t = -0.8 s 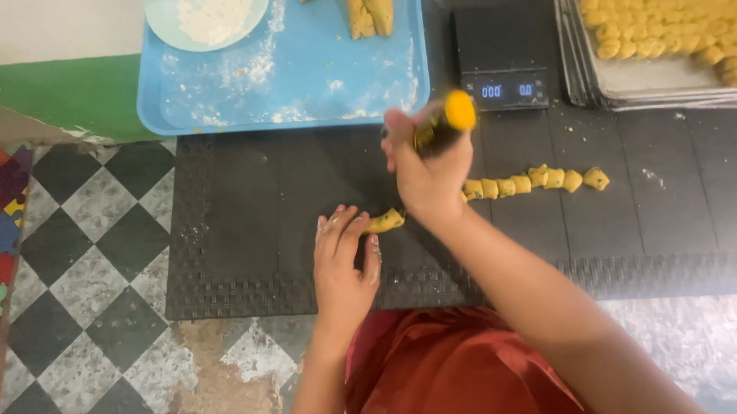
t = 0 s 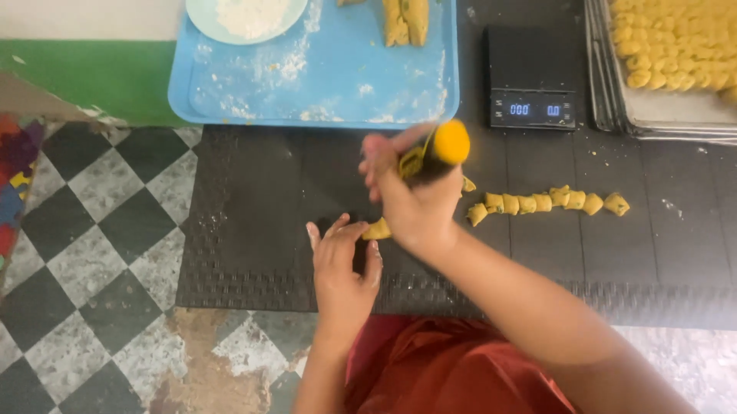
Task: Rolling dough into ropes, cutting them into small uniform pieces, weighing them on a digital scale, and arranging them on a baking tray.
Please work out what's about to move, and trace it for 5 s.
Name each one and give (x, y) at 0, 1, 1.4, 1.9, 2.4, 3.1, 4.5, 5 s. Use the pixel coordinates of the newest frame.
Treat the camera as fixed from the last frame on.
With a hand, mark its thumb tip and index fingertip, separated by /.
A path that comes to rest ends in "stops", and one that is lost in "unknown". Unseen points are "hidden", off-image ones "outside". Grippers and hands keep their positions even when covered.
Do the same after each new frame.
scraper with black and yellow handle: (424, 163) (351, 92) stops
black digital scale: (531, 78) (531, 78) (521, 108) (524, 129) stops
small yellow dough piece: (374, 231) (348, 232) (363, 236) hidden hidden (551, 116) (553, 106) (541, 108)
left hand: (374, 245)/(367, 225) (363, 245)/(346, 221) (366, 247)/(356, 228) (476, 270)/(469, 269) (501, 290)/(498, 292) (454, 292)/(460, 277) (418, 292)/(418, 285) (382, 236)/(369, 212)
right hand: (376, 144)/(388, 144) (372, 39)/(376, 17) (502, 40)/(503, 37) (518, 280)/(527, 250) (551, 302)/(546, 284) (561, 114)/(550, 99) (612, 96)/(583, 71) (539, 113)/(538, 99)

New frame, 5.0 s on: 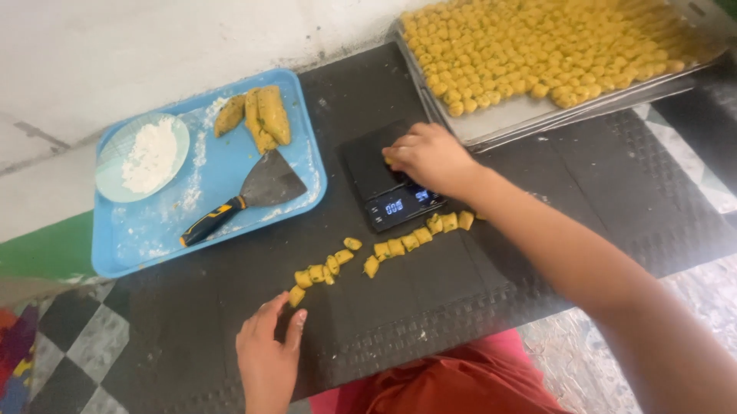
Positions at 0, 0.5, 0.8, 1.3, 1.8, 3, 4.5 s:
small yellow dough piece: (296, 297) (299, 262) (389, 165) (383, 165) (383, 165) hidden hidden
small yellow dough piece: (303, 278) (303, 278) (303, 279) (303, 281) (303, 282) (348, 307) (387, 163)
small yellow dough piece: (317, 274) (317, 274) (317, 274) (317, 274) (317, 274) (317, 274) (319, 289)
left hand: (300, 315)/(286, 296) (297, 271)/(291, 260) (384, 168)/(387, 158) (334, 231)/(328, 212) (307, 286)/(300, 272) (355, 318)/(347, 300) (324, 300)/(318, 287)
right hand: (392, 164)/(387, 154) (501, 168)/(494, 159) (565, 119)/(565, 140) (565, 93)/(550, 100) (496, 189)/(474, 181) (403, 153)/(388, 139) (419, 161)/(398, 142)

